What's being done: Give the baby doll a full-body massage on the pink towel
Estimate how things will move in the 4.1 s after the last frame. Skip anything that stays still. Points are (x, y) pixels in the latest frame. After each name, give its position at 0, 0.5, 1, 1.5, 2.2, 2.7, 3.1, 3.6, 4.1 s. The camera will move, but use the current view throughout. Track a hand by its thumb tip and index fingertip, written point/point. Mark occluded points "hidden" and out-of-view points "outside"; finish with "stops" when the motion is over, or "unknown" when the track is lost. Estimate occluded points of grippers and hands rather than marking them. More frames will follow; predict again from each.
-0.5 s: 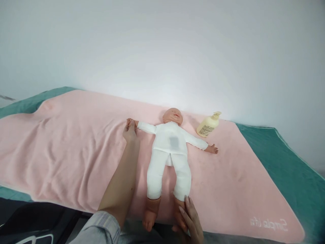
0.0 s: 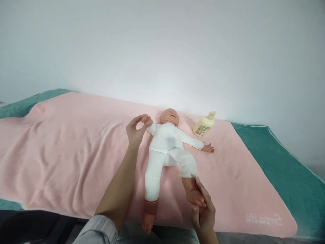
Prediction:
left hand: (149, 122)/(145, 115) (167, 144)/(172, 144) (138, 118)/(132, 114) (127, 125)/(127, 126) (151, 124)/(147, 119) (170, 140)/(174, 138) (134, 119)/(131, 118) (126, 124)/(127, 125) (156, 128)/(152, 120)
right hand: (194, 202)/(198, 184) (194, 163)/(198, 148) (188, 200)/(189, 184) (176, 219)/(175, 208) (196, 175)/(198, 159) (195, 151)/(195, 140) (187, 200)/(186, 181) (176, 218)/(172, 207) (190, 183)/(188, 168)

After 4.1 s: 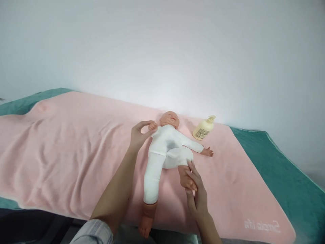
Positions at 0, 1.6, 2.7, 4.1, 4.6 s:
left hand: (156, 130)/(152, 122) (129, 123)/(129, 124) (168, 146)/(170, 140) (145, 123)/(141, 118) (168, 148)/(175, 146)
right hand: (189, 186)/(187, 170) (175, 220)/(173, 205) (185, 170)/(184, 156) (186, 198)/(187, 180) (186, 166)/(187, 152)

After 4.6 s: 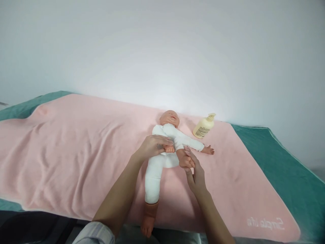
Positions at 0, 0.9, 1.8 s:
left hand: (167, 147)/(174, 145) (129, 124)/(128, 123) (158, 134)/(155, 125)
right hand: (186, 165)/(186, 150) (179, 217)/(175, 204) (184, 197)/(184, 182)

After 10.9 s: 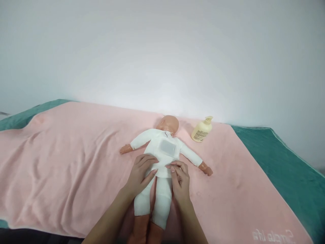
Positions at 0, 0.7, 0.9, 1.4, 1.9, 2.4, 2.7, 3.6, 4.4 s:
left hand: (155, 168)/(159, 163) (157, 169)/(161, 159) (159, 168)/(161, 160) (159, 168)/(162, 157) (163, 141)/(165, 143) (165, 142)/(164, 146) (164, 141)/(166, 141) (164, 142)/(166, 141) (160, 147)/(158, 153)
right hand: (173, 167)/(165, 166) (172, 168)/(166, 163) (170, 165)/(165, 163) (170, 166)/(168, 159) (176, 139)/(171, 144) (171, 142)/(168, 148) (171, 142)/(167, 142) (169, 142)/(165, 140) (179, 148)/(172, 146)

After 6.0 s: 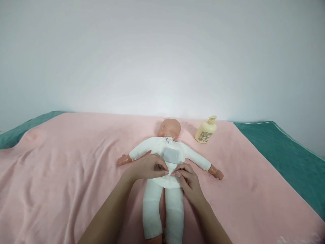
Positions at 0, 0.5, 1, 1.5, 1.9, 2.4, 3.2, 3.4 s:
right hand: (178, 172)/(171, 174) (180, 169)/(173, 169) (180, 169)/(174, 165) (179, 142)/(175, 149) (175, 147)/(170, 151) (175, 148)/(169, 147) (174, 148)/(169, 146) (174, 148)/(171, 143)

